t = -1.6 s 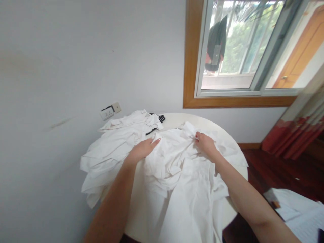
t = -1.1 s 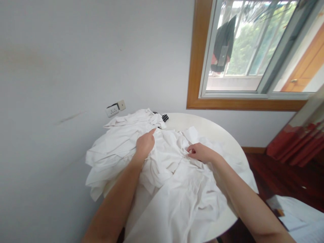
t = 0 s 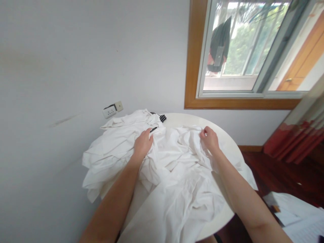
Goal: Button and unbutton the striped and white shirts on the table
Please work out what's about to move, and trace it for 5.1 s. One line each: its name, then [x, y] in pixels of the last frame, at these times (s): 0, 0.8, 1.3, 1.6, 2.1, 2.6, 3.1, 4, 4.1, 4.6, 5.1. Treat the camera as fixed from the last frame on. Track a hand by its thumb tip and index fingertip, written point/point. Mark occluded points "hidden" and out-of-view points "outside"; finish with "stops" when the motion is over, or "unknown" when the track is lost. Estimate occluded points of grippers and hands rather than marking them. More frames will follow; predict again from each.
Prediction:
white button-up shirt: [180, 175] [176, 170] [181, 174] stops
left hand: [152, 136]/[151, 129] [160, 125]/[160, 119] [175, 149]/[178, 144] [174, 148]/[176, 141] [169, 144]/[172, 145] [170, 144]/[170, 144] [169, 135]/[172, 142] [171, 143]/[170, 136] [172, 143]/[171, 136] [158, 137]/[158, 134] [157, 143]/[159, 137]
right hand: [202, 132]/[202, 134] [187, 157]/[186, 158] [182, 142]/[186, 145] [184, 140]/[181, 133] [177, 151]/[171, 141] [178, 145]/[175, 145] [182, 150]/[180, 145] [192, 140]/[192, 134] [186, 141]/[186, 133] [194, 137]/[193, 134] [177, 149]/[177, 144]

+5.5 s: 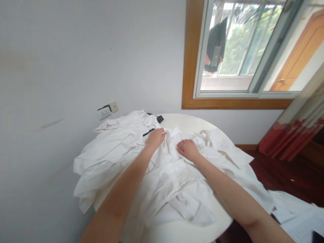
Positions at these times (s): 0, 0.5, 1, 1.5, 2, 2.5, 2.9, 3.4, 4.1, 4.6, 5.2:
left hand: [165, 134]/[164, 133] [165, 133]/[168, 130] [158, 138]/[154, 139] [158, 141]/[155, 137] [165, 136]/[165, 138] [169, 139]/[168, 133] [178, 145]/[176, 146] [174, 150]/[174, 153] [175, 150]/[175, 150] [172, 149]/[172, 150] [174, 148]/[174, 148]
right hand: [177, 149]/[178, 148] [184, 143]/[183, 144] [185, 135]/[188, 135] [193, 135]/[193, 134] [180, 139]/[180, 138] [181, 140]/[180, 139] [185, 146]/[187, 150] [183, 146]/[182, 149] [181, 148]/[182, 151] [176, 138]/[174, 136] [177, 137]/[174, 131]

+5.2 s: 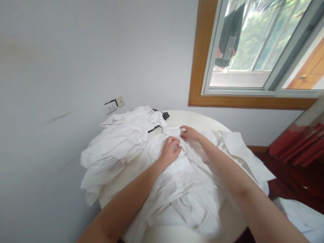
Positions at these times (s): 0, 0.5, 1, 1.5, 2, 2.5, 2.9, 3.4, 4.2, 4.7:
left hand: [180, 147]/[180, 147] [181, 146]/[182, 146] [181, 147]/[180, 150] [185, 152]/[185, 145] [186, 153]/[186, 145] [185, 152]/[186, 145] [186, 153]/[186, 146] [187, 159]/[188, 150] [179, 144]/[179, 144] [154, 157]/[149, 156]
right hand: [182, 135]/[180, 129] [190, 155]/[197, 156] [189, 156]/[187, 154] [201, 135]/[198, 136] [212, 132]/[214, 132] [196, 139]/[195, 137] [198, 139]/[200, 133] [198, 147]/[202, 138] [188, 144]/[187, 138] [192, 144]/[192, 138]

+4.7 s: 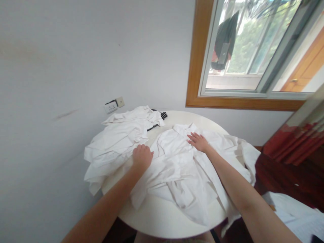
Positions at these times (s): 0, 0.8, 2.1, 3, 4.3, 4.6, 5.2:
white button-up shirt: [190, 170] [183, 166] [182, 167] [181, 166] [183, 168] stops
left hand: [152, 152]/[147, 151] [129, 125]/[127, 123] [175, 139]/[170, 133] [176, 132]/[175, 129] [182, 146]/[182, 143] [181, 154]/[183, 146] [179, 151]/[182, 150]
right hand: [188, 141]/[188, 136] [186, 142]/[186, 136] [187, 139]/[190, 134] [185, 130]/[186, 129] [194, 149]/[189, 145] [193, 153]/[188, 145] [201, 150]/[195, 147]

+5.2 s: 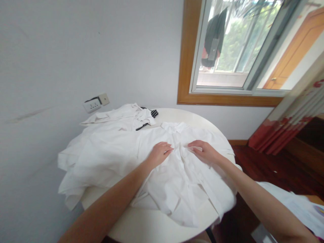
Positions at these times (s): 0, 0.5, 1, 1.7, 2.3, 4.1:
white button-up shirt: [176, 170] [176, 168] [178, 160] [177, 151] [176, 152] [175, 157]
left hand: [171, 151]/[174, 149] [173, 150]/[175, 148] [173, 184]/[179, 172] [176, 168]/[180, 150] [165, 154]/[170, 152] [166, 156]/[167, 147]
right hand: [193, 148]/[188, 146] [182, 169]/[179, 164] [183, 156]/[180, 157] [184, 146]/[184, 145] [184, 160]/[179, 143] [195, 165]/[199, 173]

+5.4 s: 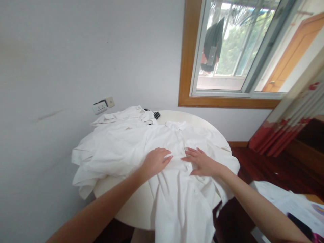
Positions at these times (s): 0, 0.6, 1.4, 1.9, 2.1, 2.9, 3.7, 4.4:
left hand: [172, 159]/[172, 154] [171, 186]/[177, 171] [176, 166]/[178, 155] [182, 156]/[189, 154] [181, 158]/[187, 154] [172, 150]/[179, 146] [168, 141]/[166, 135] [172, 142]/[171, 144]
right hand: [190, 178]/[182, 161] [196, 172]/[192, 158] [191, 169]/[191, 172] [192, 166]/[191, 169] [193, 147]/[192, 143] [191, 143]/[191, 140] [180, 140]/[185, 134] [175, 145]/[175, 143]

